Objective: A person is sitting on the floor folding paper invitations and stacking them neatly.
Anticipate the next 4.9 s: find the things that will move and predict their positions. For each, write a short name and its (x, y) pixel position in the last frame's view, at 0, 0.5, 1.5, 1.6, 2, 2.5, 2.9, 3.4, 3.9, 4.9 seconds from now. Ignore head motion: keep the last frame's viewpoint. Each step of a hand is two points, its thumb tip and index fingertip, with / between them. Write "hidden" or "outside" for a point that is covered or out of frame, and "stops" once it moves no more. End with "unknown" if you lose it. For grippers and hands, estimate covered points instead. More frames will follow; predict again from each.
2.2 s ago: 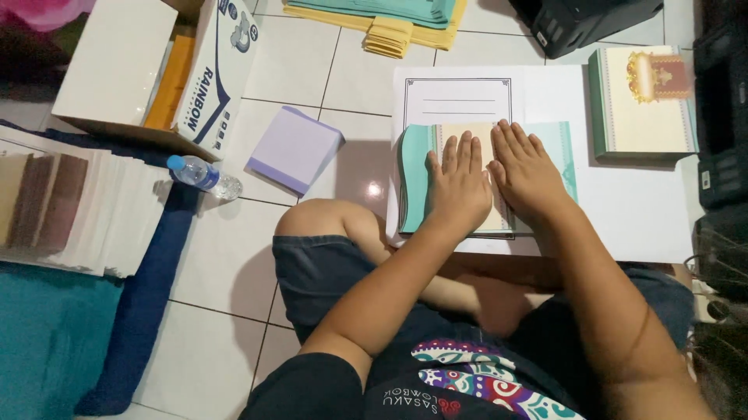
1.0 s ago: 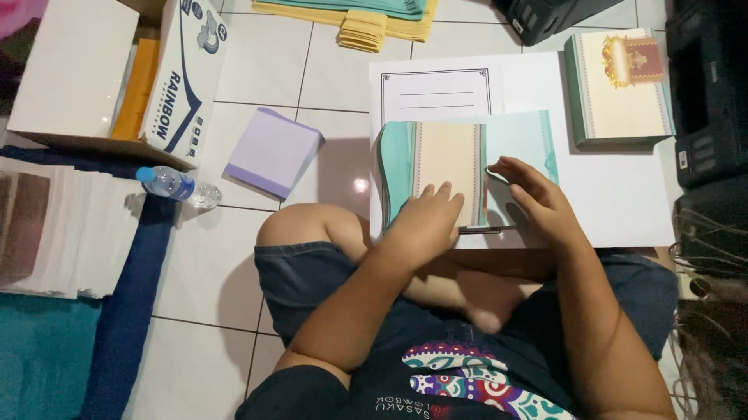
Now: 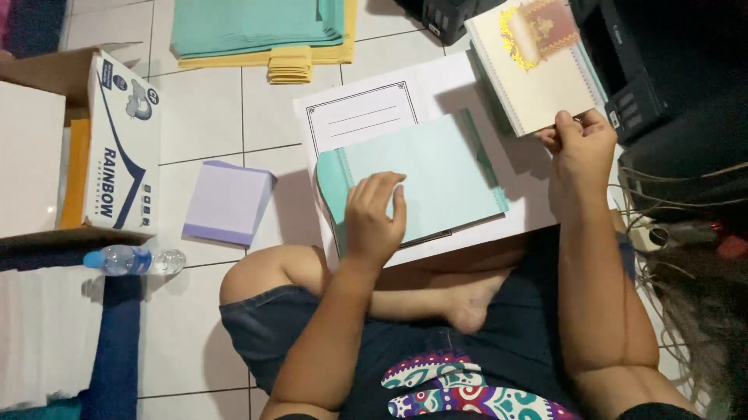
cream and teal invitation card: (415, 182) (415, 182) (386, 197) (381, 199) (380, 201) (360, 204) (342, 215) (341, 217) (350, 216) (364, 205)
left hand: (399, 193)/(403, 179) (426, 204)/(432, 195) (433, 202)/(421, 178) (432, 201)/(420, 177) (413, 200)/(419, 188) (378, 172)/(356, 159) (407, 191)/(398, 161) (403, 190)/(395, 160) stops
right hand: (563, 114)/(562, 117) (558, 107)/(561, 111) (482, 189)/(499, 174) (477, 191)/(499, 173) (520, 183)/(461, 177) (434, 220)/(420, 197) (432, 218)/(416, 197) (415, 198)/(410, 162) (405, 175)/(402, 142) (405, 179)/(403, 146)

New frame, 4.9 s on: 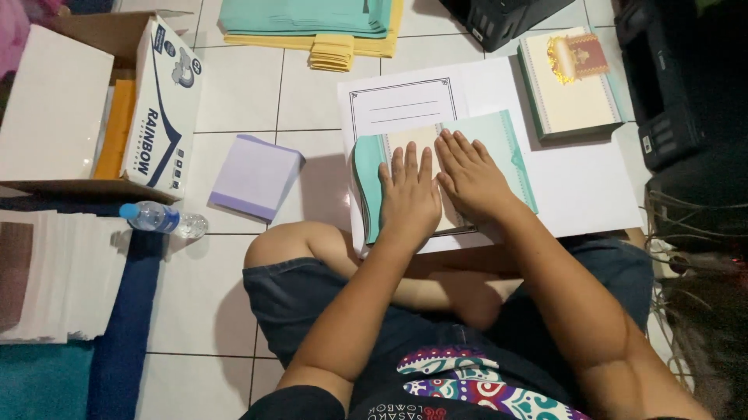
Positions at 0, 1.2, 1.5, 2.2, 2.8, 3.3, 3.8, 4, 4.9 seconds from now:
cream and teal invitation card: (411, 182) (431, 145) (430, 178) (425, 187) (423, 187) (425, 185) (427, 187) (427, 188) (435, 181)
left hand: (434, 182)/(427, 151) (396, 133)/(391, 124) (399, 174)/(378, 139) (444, 186)/(435, 152) (438, 182)/(433, 149) (438, 181)/(432, 149) (439, 181)/(432, 149) (435, 178)/(429, 147) (445, 186)/(462, 180)
right hand: (438, 173)/(439, 141) (541, 163)/(500, 142) (476, 197)/(486, 153) (468, 214)/(452, 184) (463, 207)/(449, 174) (444, 170)/(433, 138) (447, 184)/(438, 150) (439, 165)/(433, 133) (501, 171)/(483, 169)

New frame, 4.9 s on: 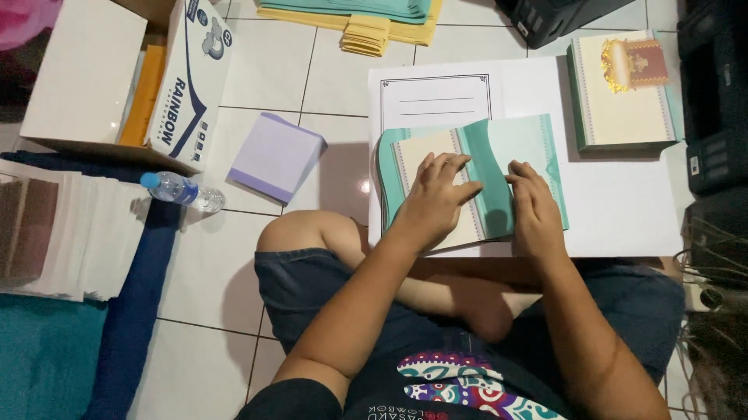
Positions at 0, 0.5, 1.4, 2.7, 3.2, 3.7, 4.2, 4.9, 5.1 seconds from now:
cream and teal invitation card: (450, 187) (428, 190) (434, 196) (436, 192) (436, 196) (460, 177) (729, 46) (700, 58) (658, 90)
left hand: (460, 193)/(479, 188) (458, 187)/(478, 169) (457, 179)/(446, 145) (459, 200)/(449, 166) (463, 261)/(449, 188) (441, 225)/(460, 210) (481, 116)/(477, 72) (499, 205)/(503, 174) (495, 204)/(489, 166)
right hand: (520, 184)/(502, 179) (480, 210)/(472, 203) (461, 173)/(458, 139) (453, 167)/(450, 133) (462, 201)/(459, 164) (496, 181)/(461, 160) (629, 134)/(638, 125) (643, 133)/(678, 116) (643, 134)/(684, 122)

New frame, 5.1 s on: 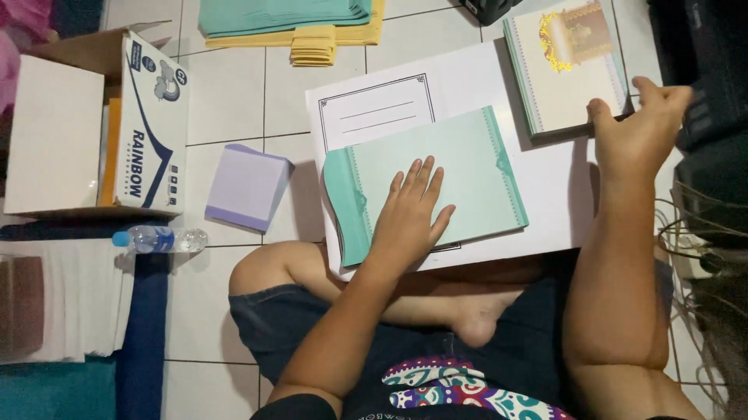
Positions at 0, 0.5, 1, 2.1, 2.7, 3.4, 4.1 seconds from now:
white lap board: (465, 152) (465, 152) (465, 156) (459, 152) (451, 166) (454, 156) (457, 152)
left hand: (451, 209)/(439, 170) (441, 209)/(434, 172) (326, 180)/(318, 175) (338, 175)/(322, 177) (340, 217)/(329, 218) (342, 191)/(306, 178) (341, 177)/(310, 163)
right hand: (600, 104)/(640, 84) (530, 156)/(549, 161) (602, 167)/(617, 171) (583, 170)/(607, 163) (581, 155)/(597, 144) (582, 150)/(597, 153) (587, 149)/(601, 150)

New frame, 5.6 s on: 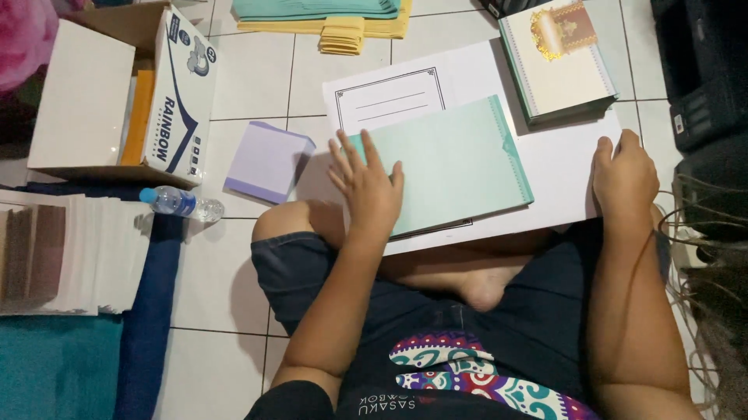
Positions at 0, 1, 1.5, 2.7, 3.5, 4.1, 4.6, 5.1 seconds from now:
cream and teal invitation card: (435, 165) (423, 178) (418, 170) (391, 185) (397, 184) (407, 184) (415, 158) (412, 182)
left hand: (399, 166)/(363, 134) (450, 178)/(436, 173) (441, 164)/(440, 155) (415, 171)/(399, 142) (420, 171)/(398, 142) (434, 224)/(449, 184) (364, 130)/(358, 124) (408, 179)/(408, 153)
right hand: (607, 142)/(618, 155) (482, 206)/(480, 171) (481, 245)/(496, 170) (452, 198)/(431, 166) (438, 152)/(415, 125) (496, 167)/(507, 128) (510, 161)/(474, 154) (458, 190)/(468, 184)

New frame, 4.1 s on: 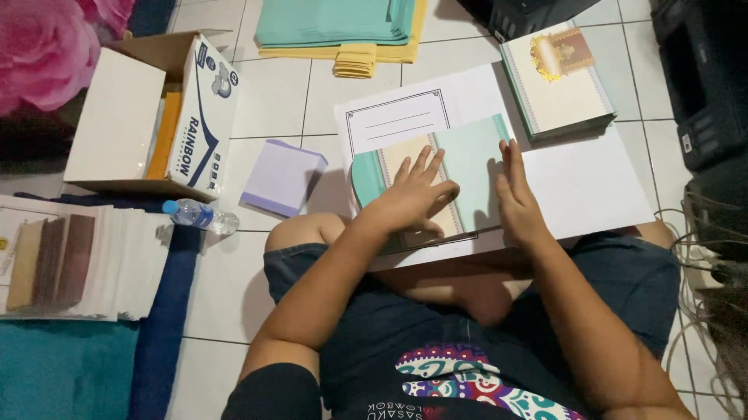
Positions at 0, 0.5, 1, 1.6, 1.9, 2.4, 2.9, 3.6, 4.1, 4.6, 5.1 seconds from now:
cream and teal invitation card: (415, 190) (420, 164) (423, 188) (414, 193) (415, 196) (412, 193) (415, 194) (418, 191) stops
left hand: (440, 231)/(456, 192) (375, 137)/(370, 132) (415, 187)/(416, 162) (428, 192)/(418, 161) (425, 188)/(412, 157) (425, 187)/(412, 156) (416, 190)/(411, 160) (424, 192)/(444, 181) (434, 193)/(448, 191) (415, 190)/(424, 158) (417, 190)/(424, 159)
right hand: (501, 176)/(512, 140) (514, 170)/(480, 164) (463, 199)/(474, 193) (458, 202)/(429, 176) (436, 185)/(415, 156) (431, 172)/(407, 145) (466, 220)/(447, 190) (489, 195)/(468, 179) (496, 185)/(480, 166) (456, 217)/(460, 198) (455, 215)/(469, 215)

